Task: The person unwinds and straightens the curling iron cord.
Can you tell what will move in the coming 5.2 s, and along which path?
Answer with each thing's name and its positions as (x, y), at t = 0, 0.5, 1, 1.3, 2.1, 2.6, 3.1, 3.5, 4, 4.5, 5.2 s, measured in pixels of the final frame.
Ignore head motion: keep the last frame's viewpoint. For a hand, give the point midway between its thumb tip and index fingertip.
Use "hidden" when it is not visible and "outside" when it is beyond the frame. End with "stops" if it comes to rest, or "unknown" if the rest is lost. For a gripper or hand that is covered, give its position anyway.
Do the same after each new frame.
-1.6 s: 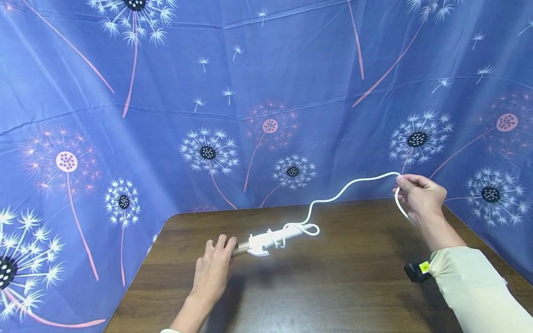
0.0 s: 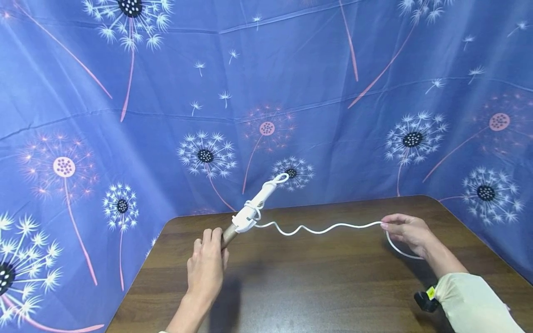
white and gold curling iron with cord: (247, 216) (253, 215) (255, 213) (257, 213) (255, 214) (252, 214) (254, 215) (255, 220) (262, 229) (279, 252) (259, 236)
left hand: (227, 244) (232, 241) (234, 239) (235, 239) (234, 240) (232, 240) (233, 242) (234, 245) (240, 253) (253, 269) (237, 263)
right hand: (389, 225) (385, 229) (375, 222) (359, 221) (330, 237) (328, 245) (333, 236) (337, 229) (344, 218) (357, 197) (391, 175)

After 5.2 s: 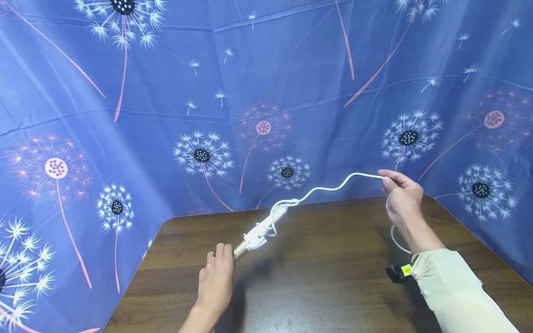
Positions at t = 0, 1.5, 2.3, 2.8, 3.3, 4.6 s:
white and gold curling iron with cord: (257, 236) (264, 253) (249, 235) (232, 225) (231, 221) (239, 215)
left hand: (234, 263) (235, 262) (221, 253) (211, 254) (213, 251) (221, 247)
right hand: (387, 174) (434, 156) (468, 163) (468, 168) (419, 188) (359, 236)

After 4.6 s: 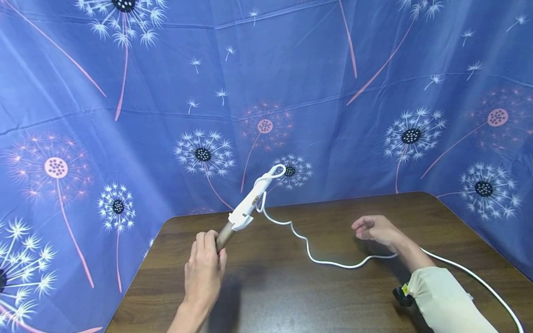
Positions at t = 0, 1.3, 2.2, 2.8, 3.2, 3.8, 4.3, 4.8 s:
white and gold curling iron with cord: (241, 215) (255, 218) (264, 229) (271, 243) (263, 248) (235, 230) (227, 229) (229, 230)
left hand: (223, 246) (235, 248) (241, 256) (246, 265) (238, 270) (222, 264) (222, 267) (226, 267)
right hand: (362, 235) (306, 225) (325, 205) (351, 184) (369, 170) (373, 187) (352, 216) (338, 234)

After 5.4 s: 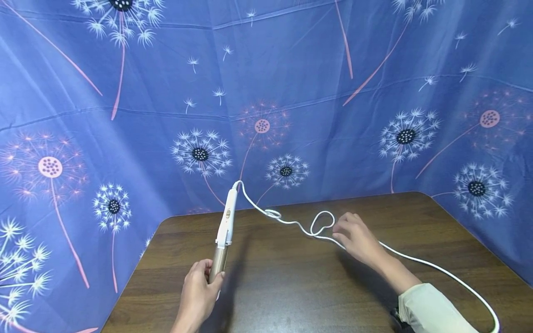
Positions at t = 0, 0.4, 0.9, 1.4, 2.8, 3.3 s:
white and gold curling iron with cord: (224, 232) (221, 237) (218, 245) (213, 250) (202, 261) (204, 264)
left hand: (222, 272) (218, 278) (215, 286) (209, 292) (194, 304) (195, 308)
right hand: (341, 237) (350, 241) (370, 253) (388, 262) (428, 282) (446, 292)

